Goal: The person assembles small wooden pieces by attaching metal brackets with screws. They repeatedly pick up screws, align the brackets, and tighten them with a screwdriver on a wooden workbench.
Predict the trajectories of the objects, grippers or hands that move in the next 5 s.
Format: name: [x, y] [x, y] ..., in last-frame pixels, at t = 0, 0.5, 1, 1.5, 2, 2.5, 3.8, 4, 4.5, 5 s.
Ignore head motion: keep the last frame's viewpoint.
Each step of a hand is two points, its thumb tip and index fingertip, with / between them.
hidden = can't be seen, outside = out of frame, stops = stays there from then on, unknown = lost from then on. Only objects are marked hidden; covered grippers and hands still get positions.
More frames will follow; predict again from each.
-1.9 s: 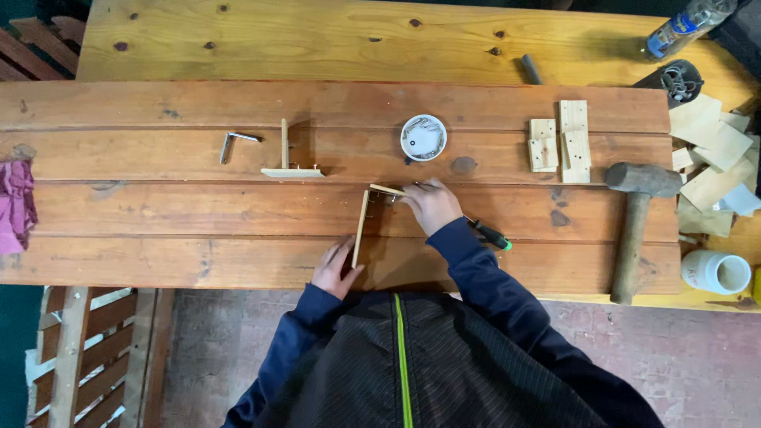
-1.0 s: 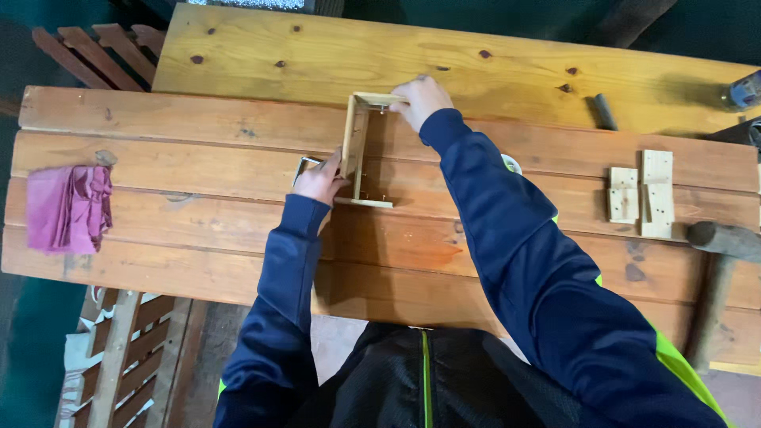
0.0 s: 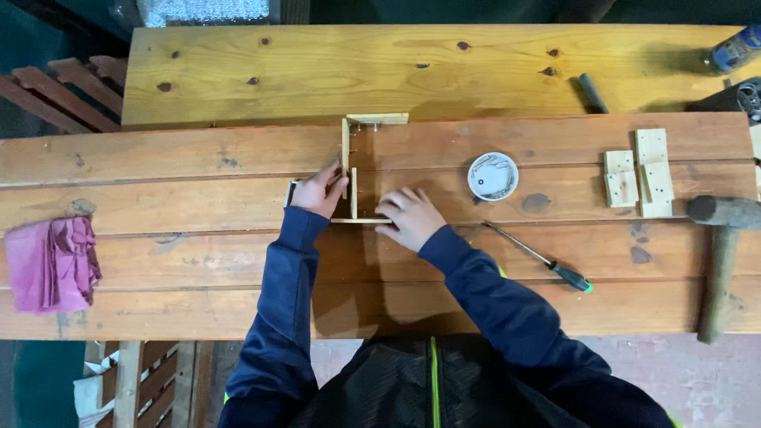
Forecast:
small square wooden block: [621, 190] [621, 190] [621, 190] [621, 190] [621, 190] [621, 190] [485, 246] [466, 253] hidden hidden
left hand: [347, 180]/[339, 162] [353, 188]/[345, 174] [348, 187]/[344, 164] [352, 187]/[344, 167] [349, 182]/[343, 166] [342, 184]/[338, 166] [481, 262]/[471, 249] [452, 268]/[447, 254] [333, 239]/[332, 259] [292, 195]/[284, 200]
right hand: [376, 230]/[379, 213] [383, 221]/[385, 217] [382, 221]/[381, 215] [399, 147]/[404, 103] [400, 132]/[396, 121] [400, 146]/[399, 114] [497, 267]/[505, 241] [477, 272]/[482, 250] [366, 238]/[365, 208] [312, 178]/[309, 177]

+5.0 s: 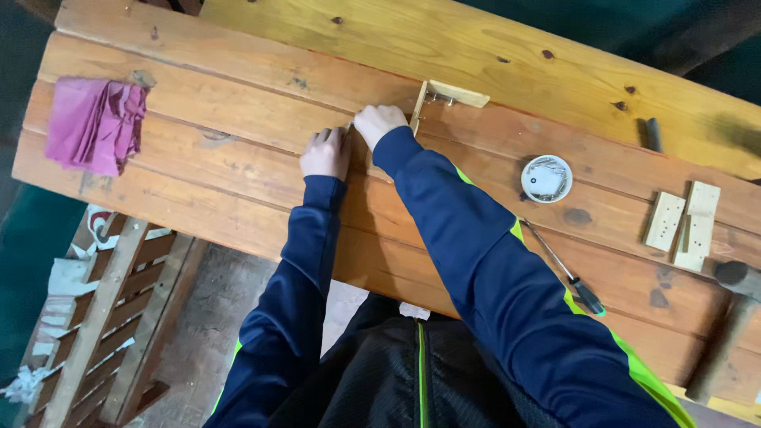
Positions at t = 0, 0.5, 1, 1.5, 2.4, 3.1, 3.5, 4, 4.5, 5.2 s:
small square wooden block: hidden hidden [517, 240] [517, 240] [517, 240] [517, 240] [512, 240] [510, 240] [503, 235] [504, 234]
metal L-bracket: [375, 128] [395, 132] [507, 254] [495, 248] [498, 245] [492, 243] [494, 242] [495, 242] [487, 241] [488, 240]
left hand: [349, 137]/[340, 138] [364, 146]/[366, 119] [496, 256]/[497, 246] [489, 250]/[497, 236] [488, 246]/[494, 229] [499, 254]/[505, 250] [500, 256]/[503, 248] [500, 254]/[497, 251] [488, 255]/[491, 251] [494, 259]/[496, 247]
right hand: [370, 129]/[368, 127] [408, 134]/[410, 135] [516, 267]/[518, 252] [504, 257]/[510, 253] [508, 255]/[516, 246] [510, 253]/[513, 246] [546, 205]/[547, 205] [547, 170]/[541, 171] [516, 255]/[512, 250] [508, 250]/[507, 244]

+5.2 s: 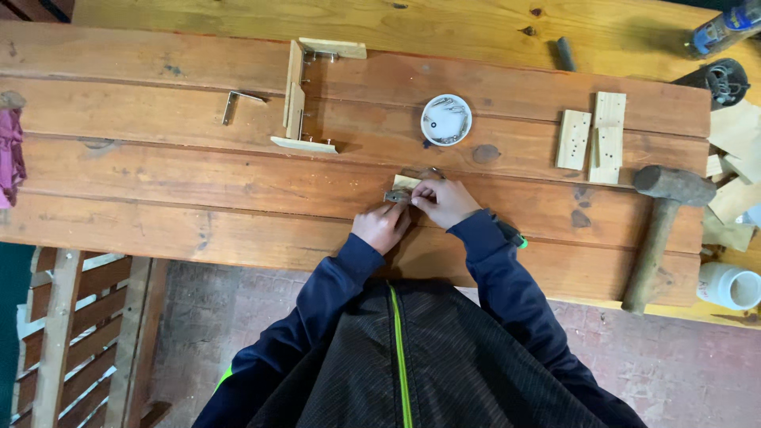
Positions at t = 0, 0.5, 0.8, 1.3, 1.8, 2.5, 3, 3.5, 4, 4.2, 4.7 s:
green and black screwdriver: [507, 232] [507, 232] [507, 232] [505, 218] [454, 204] [427, 201] [427, 198] [436, 197] [436, 198] [449, 202] [498, 211]
right hand: [415, 202]/[415, 196] [410, 199]/[415, 195] [461, 216]/[485, 199] [487, 206]/[515, 196] [453, 200]/[474, 189] [427, 204]/[429, 196] [430, 206]/[434, 194] [443, 205]/[439, 191] [438, 205]/[441, 193] [446, 200]/[459, 197] [501, 220]/[513, 208]

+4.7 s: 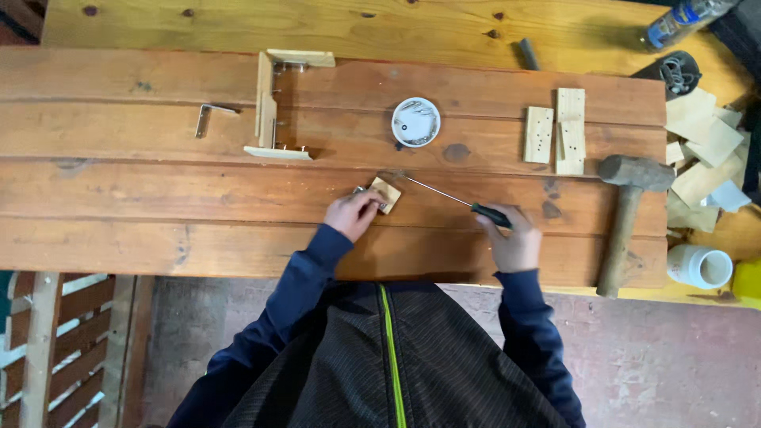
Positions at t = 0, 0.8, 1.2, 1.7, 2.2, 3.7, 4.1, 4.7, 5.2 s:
green and black screwdriver: [470, 206] [426, 181] [426, 181] [426, 181] [426, 181] [426, 181] [426, 181] [459, 187] [392, 170]
left hand: [378, 203]/[383, 200] [391, 225]/[375, 198] [390, 217]/[357, 188] [384, 214]/[367, 175] [384, 214]/[365, 176] [370, 195]/[364, 188] [371, 191]/[369, 186] stops
right hand: [474, 214]/[485, 202] [417, 117]/[422, 115] [424, 118]/[427, 117] [426, 115]/[424, 111] [439, 110]/[438, 101] [369, 187]/[375, 183] [395, 194]/[395, 185] [466, 182]/[484, 165] [381, 171]/[391, 156]

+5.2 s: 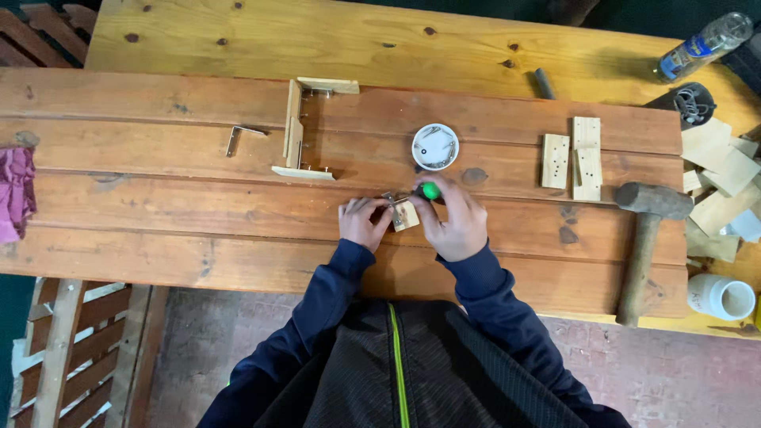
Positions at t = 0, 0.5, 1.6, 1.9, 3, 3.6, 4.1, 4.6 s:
green and black screwdriver: [421, 191] [410, 194] [402, 196] [414, 191] [411, 194] [410, 197] [405, 198] [409, 211]
right hand: [408, 191]/[418, 178] [393, 197]/[408, 179] [399, 207]/[408, 198] [387, 197]/[430, 191] [395, 200]/[412, 170] [414, 212]/[413, 202] [402, 217]/[395, 191] [390, 205]/[421, 203]

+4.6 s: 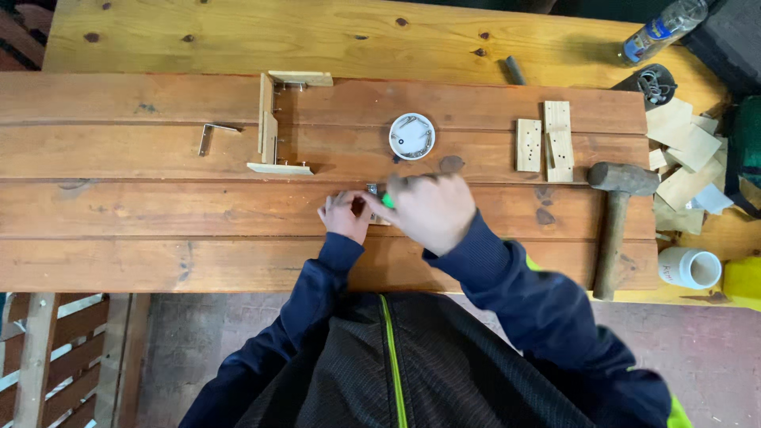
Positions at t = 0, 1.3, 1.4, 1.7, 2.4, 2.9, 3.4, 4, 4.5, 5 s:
small square wooden block: [379, 218] [392, 245] [392, 245] [392, 245] [393, 244] [367, 219] [367, 207] stops
metal L-bracket: [373, 196] [395, 233] [395, 233] [395, 233] [397, 232] [391, 202] [384, 199] stops
green and black screwdriver: [388, 200] [500, 203] stops
short wooden plank with holes: [528, 145] [532, 147] [529, 146] [492, 151] [399, 209] [399, 209] [390, 210] stops
left hand: [368, 199]/[364, 201] [386, 217]/[394, 216] [388, 218]/[394, 215] [385, 208]/[388, 187] [382, 273]/[371, 230] [374, 239]/[358, 206] [374, 219]/[368, 187] [381, 217]/[368, 193] [379, 226]/[364, 195] [376, 252]/[365, 250]
right hand: [369, 195]/[400, 192] [506, 167]/[526, 165] [504, 166]/[525, 163] [493, 182]/[507, 174] [407, 234]/[408, 220] [404, 207]/[401, 197] [400, 200]/[401, 198] stops

